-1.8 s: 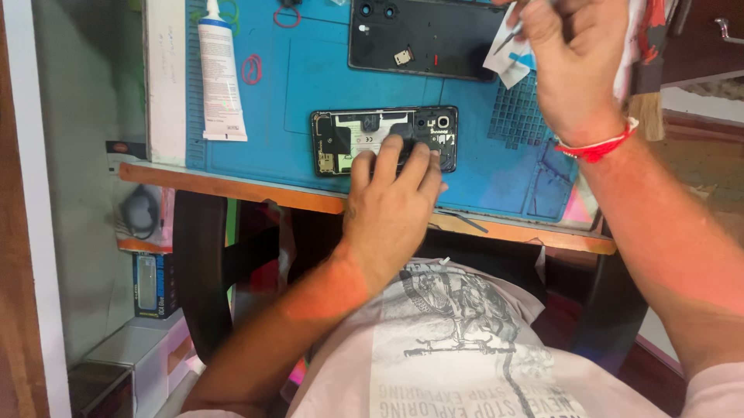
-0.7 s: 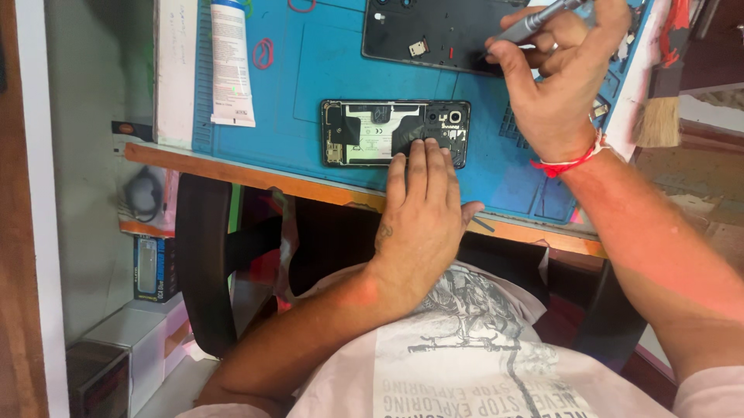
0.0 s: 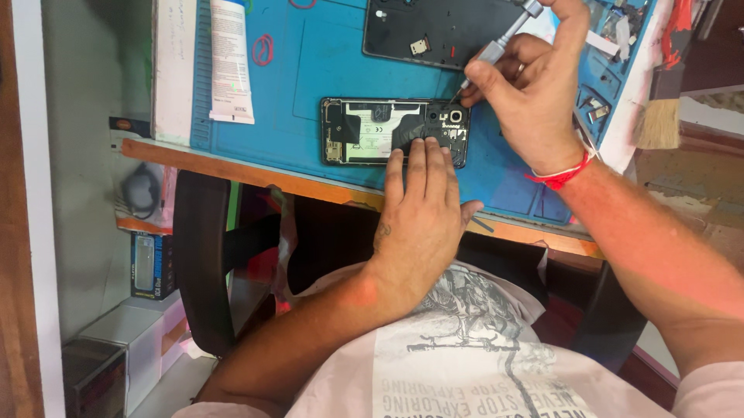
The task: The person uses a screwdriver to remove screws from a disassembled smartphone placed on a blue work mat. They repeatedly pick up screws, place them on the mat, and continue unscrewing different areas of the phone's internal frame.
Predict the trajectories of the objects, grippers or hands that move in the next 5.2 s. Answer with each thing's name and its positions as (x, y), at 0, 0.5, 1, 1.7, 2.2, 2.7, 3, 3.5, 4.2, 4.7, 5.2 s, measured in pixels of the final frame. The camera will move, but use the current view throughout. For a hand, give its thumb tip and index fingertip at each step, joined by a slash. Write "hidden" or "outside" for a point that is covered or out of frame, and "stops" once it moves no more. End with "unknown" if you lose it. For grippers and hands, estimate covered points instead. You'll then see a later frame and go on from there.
silver precision screwdriver: (495, 51) (496, 53) (495, 68) (476, 107) (466, 84) (464, 86) (472, 84) (475, 76) (470, 6) (532, 66) (520, 68)
left hand: (477, 204)/(442, 151) (476, 205)/(440, 153) (476, 205)/(440, 157) (486, 211)/(451, 166) (478, 202)/(444, 154) (478, 199)/(444, 152) (477, 196)/(446, 149) (485, 201)/(464, 141) (482, 204)/(467, 142) (480, 202)/(462, 146) (477, 202)/(461, 147)
right hand: (474, 69)/(538, 7) (474, 73)/(539, 9) (466, 93)/(526, 37) (481, 115)/(484, 96) (471, 103)/(483, 69) (468, 103)/(482, 70) (472, 96)/(488, 63) (474, 97)/(498, 55) (454, 38)/outside (513, 88)/(591, 24) (506, 89)/(578, 30)

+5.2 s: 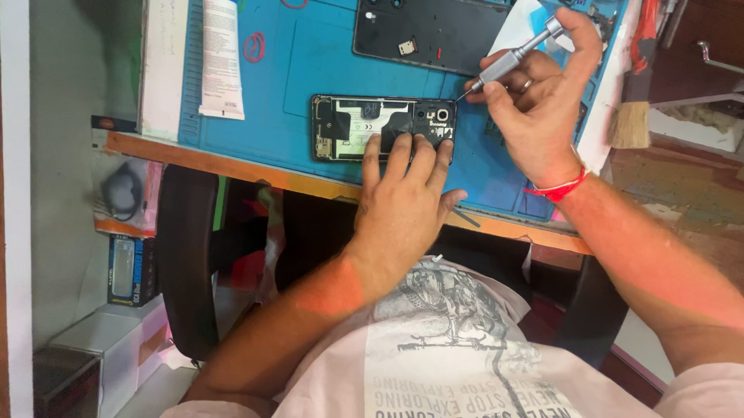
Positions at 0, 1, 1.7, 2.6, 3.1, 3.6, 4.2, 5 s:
silver precision screwdriver: (503, 65) (481, 80) (472, 89) (483, 69) (494, 15) (501, 57) (498, 66) (486, 92)
left hand: (463, 195)/(447, 142) (463, 195)/(446, 140) (463, 195)/(447, 139) (448, 189)/(440, 146) stops
right hand: (490, 85)/(558, 28) (478, 91)/(509, 58) (466, 96)/(493, 65) (461, 101)/(509, 39) (480, 42)/outside (485, 81)/(550, 11) (481, 89)/(540, 25) (468, 114)/(509, 63)

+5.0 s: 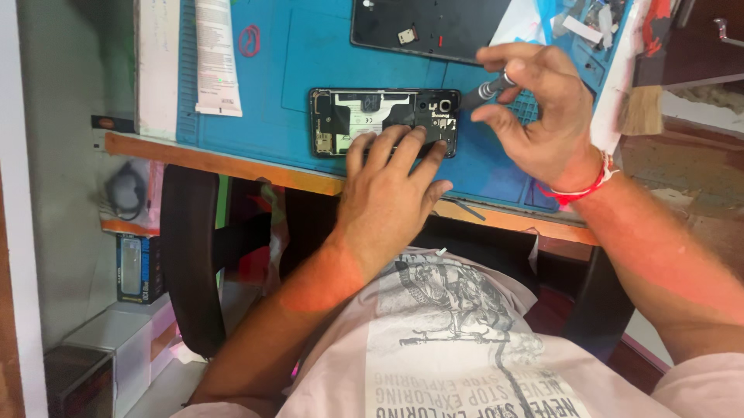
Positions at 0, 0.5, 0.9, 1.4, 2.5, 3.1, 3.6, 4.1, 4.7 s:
silver precision screwdriver: (489, 89) (482, 95) (475, 97) (477, 97) (521, 71) (549, 3) hidden hidden (492, 89)
right hand: (471, 112)/(513, 58) (470, 115)/(500, 66) (474, 112)/(496, 82) (473, 110)/(500, 78) (515, 86)/(561, 41) (554, 15)/outside outside outside (472, 119)/(532, 42)

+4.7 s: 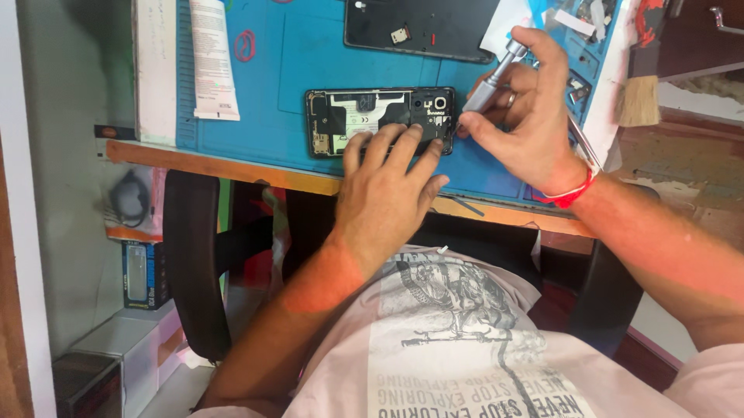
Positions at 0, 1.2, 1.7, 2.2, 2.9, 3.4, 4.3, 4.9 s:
silver precision screwdriver: (486, 88) (488, 91) (482, 98) (456, 146) (459, 121) (471, 120) (466, 108) (488, 88)
left hand: (444, 183)/(438, 144) (442, 183)/(441, 141) (444, 186)/(431, 142) (430, 155)/(423, 140) (412, 33)/(413, 31) (417, 30)/(418, 28) (436, 142)/(428, 141) (421, 149)/(432, 137)
right hand: (467, 119)/(523, 41) (468, 117)/(528, 44) (460, 131)/(512, 59) (453, 154)/(449, 149) (464, 131)/(470, 102) (460, 121)/(473, 85) (464, 127)/(476, 81) (467, 119)/(524, 58)

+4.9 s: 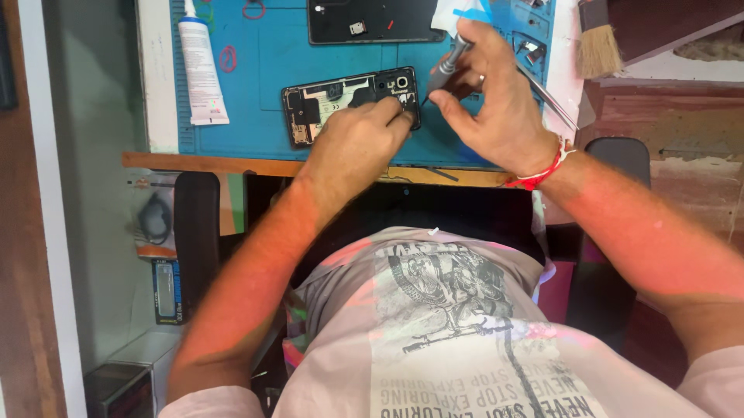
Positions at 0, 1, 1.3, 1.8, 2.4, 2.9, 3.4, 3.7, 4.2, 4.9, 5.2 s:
silver precision screwdriver: (445, 67) (446, 73) (443, 80) (435, 79) (432, 79) (417, 100) (422, 99) (419, 103) (419, 98) stops
left hand: (395, 135)/(404, 123) (381, 146)/(414, 123) (386, 143)/(407, 126) (367, 115)/(368, 103) (362, 121)/(359, 108) (347, 101)/(342, 92) (414, 151)/(411, 142) (418, 165)/(421, 162) (419, 159)/(412, 157) (418, 166)/(405, 167) (414, 165)/(402, 166)
right hand: (436, 101)/(469, 32) (436, 107)/(469, 33) (434, 112)/(464, 40) (428, 116)/(446, 38) (426, 116)/(441, 44) (415, 118)/(407, 87) (426, 113)/(419, 78) (429, 110)/(417, 81) (430, 110)/(420, 75) stops

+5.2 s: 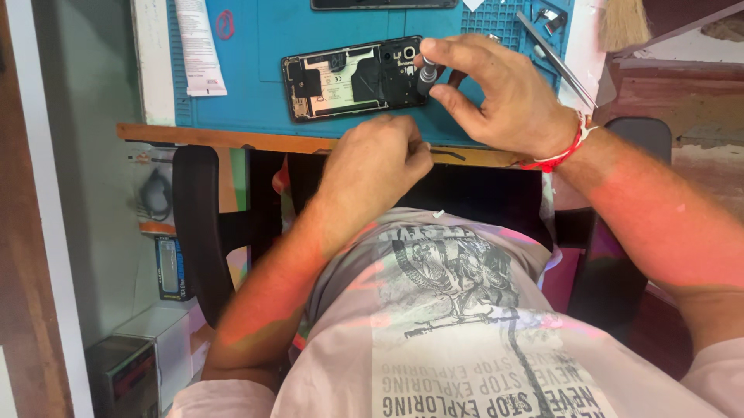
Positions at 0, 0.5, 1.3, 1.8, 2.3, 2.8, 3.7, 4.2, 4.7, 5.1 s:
left hand: (421, 150)/(408, 151) (426, 152)/(410, 154) (438, 144)/(414, 149) (441, 148)/(418, 153) (444, 144)/(418, 153) (442, 148)/(419, 155) (443, 152)/(422, 154) (443, 148)/(421, 151) (441, 150)/(411, 137) (413, 151)/(379, 141)

